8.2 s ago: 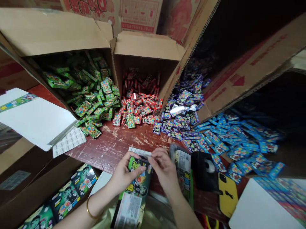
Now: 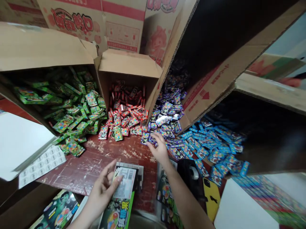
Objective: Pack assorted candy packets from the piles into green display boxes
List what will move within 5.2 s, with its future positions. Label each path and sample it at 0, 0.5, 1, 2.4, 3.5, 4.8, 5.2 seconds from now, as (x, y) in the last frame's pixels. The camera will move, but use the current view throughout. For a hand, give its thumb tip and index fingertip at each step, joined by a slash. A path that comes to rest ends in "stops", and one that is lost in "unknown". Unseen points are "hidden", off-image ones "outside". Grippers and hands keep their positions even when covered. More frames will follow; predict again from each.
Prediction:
green and black candy box: (120, 198) (119, 203) (117, 200) (109, 204) (103, 210) (107, 209) (107, 212)
purple candy packet: (149, 139) (146, 145) (125, 166) hidden hidden hidden hidden
green candy packet: (118, 133) (118, 133) (118, 133) (118, 133) (115, 142) hidden hidden
left hand: (121, 177)/(117, 160) (126, 173)/(121, 166) (119, 173)/(111, 171) (114, 175)/(110, 174) (109, 177)/(98, 168) (110, 179)/(103, 165) (110, 181)/(104, 173)
right hand: (147, 144)/(147, 138) (148, 141)/(148, 137) (116, 168)/(117, 160) (119, 140)/(121, 141) (113, 143)/(115, 132) (119, 172)/(121, 169) (119, 173)/(118, 169)

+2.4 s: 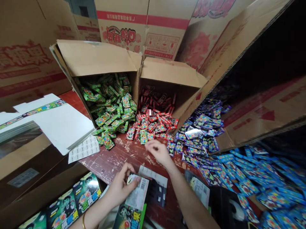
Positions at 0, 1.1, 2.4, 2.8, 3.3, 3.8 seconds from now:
green and black candy box: (132, 205) (127, 208) (130, 209) (129, 212) stops
green candy packet: (143, 137) (140, 144) hidden hidden hidden hidden
left hand: (139, 177)/(134, 174) (133, 178)/(124, 165) (134, 180)/(128, 163) (133, 181)/(129, 172) (139, 175)/(138, 175) (143, 177)/(141, 177)
right hand: (145, 144)/(145, 145) (140, 145)/(141, 134) (143, 175)/(145, 174) (142, 176)/(140, 172) (144, 178)/(143, 176) (157, 177)/(155, 174)

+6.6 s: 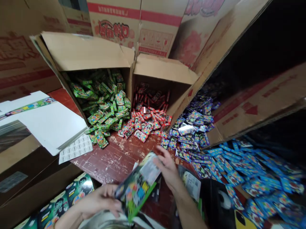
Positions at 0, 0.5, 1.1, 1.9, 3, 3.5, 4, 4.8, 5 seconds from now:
green and black candy box: (139, 184) (134, 207) (131, 213) (132, 217) (137, 199) hidden hidden hidden hidden
green and black candy box: (190, 191) (190, 191) (190, 191) (190, 191) (190, 191) (190, 191) (190, 191) (184, 200) (192, 204)
left hand: (117, 197)/(123, 182) (140, 195)/(124, 160) (135, 177)/(132, 170) (143, 185)/(138, 177) (141, 173)/(133, 162) unknown
right hand: (156, 157)/(158, 147) (153, 171)/(161, 155) (150, 184)/(162, 173) (148, 181)/(150, 174) (149, 184)/(146, 181) outside outside/(271, 220) (181, 175)/(188, 175) (195, 185)/(193, 188)

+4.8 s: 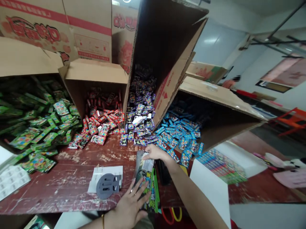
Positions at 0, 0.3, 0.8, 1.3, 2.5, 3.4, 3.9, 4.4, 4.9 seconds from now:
green and black candy box: (144, 178) (143, 177) (125, 193) (131, 190) (133, 201) (130, 186) (118, 183) (111, 176) (114, 188)
blue candy packet: hidden hidden hidden hidden (174, 155) (174, 155) (174, 155) (173, 153) (164, 156)
left hand: (142, 213)/(153, 192) (142, 178)/(141, 159) (135, 173)/(137, 177) unknown
right hand: (143, 160)/(148, 157) (146, 162)/(147, 165) (143, 169)/(144, 162) (143, 159)/(144, 170) (134, 218)/(138, 198) (159, 177)/(159, 167) (123, 181)/(121, 170) (170, 156)/(176, 155) (163, 165)/(167, 164)

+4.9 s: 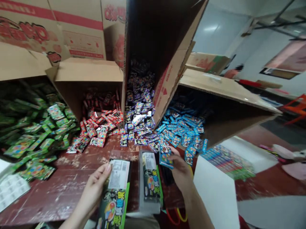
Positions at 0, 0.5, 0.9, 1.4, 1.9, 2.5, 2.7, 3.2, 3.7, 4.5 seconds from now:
green and black candy box: (115, 194) (110, 207) (107, 204) (111, 198) (109, 190) (101, 194) (100, 197) (104, 201) (104, 205) (85, 203)
blue candy packet: (166, 156) (126, 154) (124, 153) (121, 162) hidden hidden hidden hidden hidden hidden
purple candy packet: hidden hidden hidden hidden (153, 146) (140, 144) (139, 144) (137, 151) (127, 151) hidden
left hand: (112, 166)/(116, 163) (111, 177)/(118, 174) (111, 173)/(118, 174) (115, 167)/(120, 171) (108, 165)/(112, 167) (100, 168)/(104, 169) (99, 169)/(104, 167) (105, 170)/(111, 171) (104, 173)/(111, 173) (86, 179)/(81, 166)
right hand: (166, 165)/(169, 164) (130, 151)/(130, 142) (128, 148)/(127, 146) (121, 162)/(121, 160) (150, 136)/(151, 133) (138, 149)/(142, 142) (137, 151)/(140, 142) (139, 141)/(134, 140) (126, 143)/(129, 142) (103, 144)/(106, 143)

